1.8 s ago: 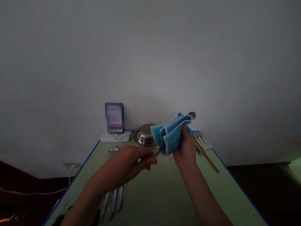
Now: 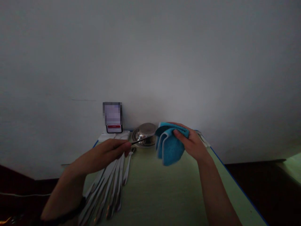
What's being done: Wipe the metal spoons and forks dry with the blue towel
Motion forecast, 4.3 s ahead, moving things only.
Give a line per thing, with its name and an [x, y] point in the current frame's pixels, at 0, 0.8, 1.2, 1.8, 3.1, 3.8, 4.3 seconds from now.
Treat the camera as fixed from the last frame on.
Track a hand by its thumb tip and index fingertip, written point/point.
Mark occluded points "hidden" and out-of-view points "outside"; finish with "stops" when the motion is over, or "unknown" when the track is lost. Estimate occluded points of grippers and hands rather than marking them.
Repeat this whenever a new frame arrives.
blue towel: [170, 144] [180, 144] [181, 146] [180, 146] [193, 123] [167, 131] [176, 131]
long metal spoon with oval bowl: [142, 140] [138, 135] [144, 140] [139, 135] [145, 135] [147, 138] [152, 139]
left hand: [130, 147]/[125, 158] [130, 141]/[124, 152] [128, 151]/[123, 161] [129, 142]/[124, 155] [133, 140]/[131, 146] [136, 142]/[133, 146] [137, 143]/[132, 150]
right hand: [175, 131]/[169, 125] [179, 132]/[174, 128] [178, 133]/[173, 127] [177, 133]/[172, 128] [209, 117]/[202, 108] [158, 135]/[166, 119] [168, 130]/[172, 124]

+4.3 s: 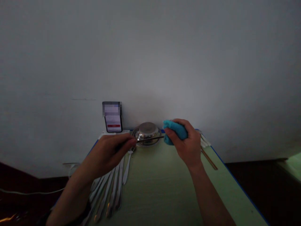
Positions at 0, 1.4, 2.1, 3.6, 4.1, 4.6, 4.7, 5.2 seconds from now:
blue towel: [174, 131] [182, 123] [178, 124] [176, 126] [175, 126] [175, 124] [176, 123] [180, 127]
left hand: [135, 142]/[131, 150] [137, 143]/[134, 150] [137, 144]/[134, 151] [130, 144]/[131, 148] [129, 143]/[131, 147] [137, 141]/[131, 154] [143, 144]/[137, 156] [140, 147]/[131, 163]
right hand: [167, 130]/[171, 123] [189, 119]/[183, 121] [198, 118]/[185, 116] [198, 115]/[181, 109] [199, 116]/[180, 111] [199, 117]/[181, 111] [197, 118]/[182, 111] [193, 120]/[183, 113]

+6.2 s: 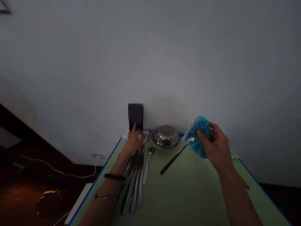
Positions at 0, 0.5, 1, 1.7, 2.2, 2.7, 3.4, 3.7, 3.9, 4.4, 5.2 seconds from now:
blue towel: [198, 135] [200, 133] [198, 131] [195, 137] [193, 131] [227, 127] [197, 136] [200, 135] [196, 134] [203, 134] [188, 134]
long metal spoon with oval bowl: [180, 152] [175, 150] [178, 138] [173, 136] [171, 136] [170, 138] [180, 140] [187, 139] [189, 138] [200, 142] [196, 133]
left hand: [145, 135]/[144, 136] [157, 141]/[160, 146] [162, 148]/[166, 150] [158, 143]/[156, 147] [160, 146]/[156, 152] [155, 147]/[151, 154] [161, 150]/[160, 151] [168, 149]/[166, 153] [175, 148]/[174, 150] [182, 157]/[183, 158] [182, 148]/[176, 159]
right hand: [197, 130]/[200, 123] [201, 128]/[204, 123] [198, 131]/[202, 121] [198, 131]/[200, 117] [179, 143]/[202, 113] [228, 129]/[229, 116] [192, 136]/[191, 134] [203, 128]/[196, 131] [199, 128]/[193, 124] [209, 126]/[205, 122] [192, 130]/[185, 130]

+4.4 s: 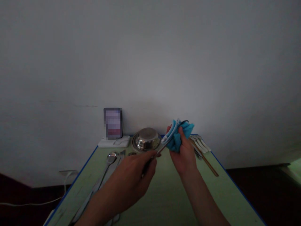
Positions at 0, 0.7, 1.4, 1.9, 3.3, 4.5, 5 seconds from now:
blue towel: [177, 135] [166, 136] [164, 169] [164, 169] [160, 178] [142, 189] [147, 180]
long metal spoon with oval bowl: [164, 146] [161, 135] [185, 148] [186, 151] hidden [189, 152] [189, 152]
metal spoon with round bowl: [103, 175] [103, 175] [103, 175] [103, 175] [103, 176] hidden [120, 175]
left hand: [155, 161]/[158, 161] [158, 151]/[153, 163] [177, 171]/[174, 176] [176, 175]/[174, 173] [119, 171]/[120, 167] unknown
right hand: [181, 127]/[177, 124] [167, 132]/[163, 132] [178, 154]/[175, 151] [185, 154]/[185, 150] unknown

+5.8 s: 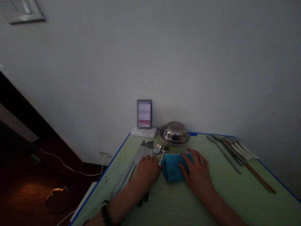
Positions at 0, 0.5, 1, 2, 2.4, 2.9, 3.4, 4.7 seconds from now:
blue towel: [176, 167] [182, 167] [205, 150] [191, 164] [186, 175] [187, 170] [184, 115] [175, 122]
small metal spoon: [160, 161] [161, 163] [172, 162] [176, 173] [178, 175] [178, 170] hidden hidden
left hand: [161, 166]/[157, 166] [160, 170]/[159, 168] [170, 167]/[169, 169] [179, 174]/[177, 185] [180, 177]/[176, 191] [181, 170]/[176, 183] [172, 120]/[172, 131] [169, 121]/[167, 134]
right hand: [182, 163]/[181, 154] [185, 173]/[188, 156] [211, 148]/[212, 147] [195, 162]/[194, 155] [188, 164]/[186, 169] [191, 159]/[187, 158] [179, 109]/[180, 106] [172, 110]/[176, 118]

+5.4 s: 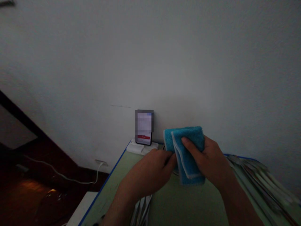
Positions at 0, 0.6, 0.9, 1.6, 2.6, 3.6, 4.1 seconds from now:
blue towel: [186, 153] [186, 154] [188, 155] [218, 225] [214, 225] outside outside
small metal spoon: hidden hidden hidden outside [202, 225] outside outside
left hand: [179, 156]/[174, 174] [179, 156]/[173, 175] [180, 158]/[173, 177] outside outside outside outside
right hand: [183, 138]/[189, 148] [183, 140]/[187, 147] [189, 137]/[195, 154] [224, 206]/[226, 219] [221, 207]/[220, 224] outside/[211, 207] [217, 225]/[215, 225]

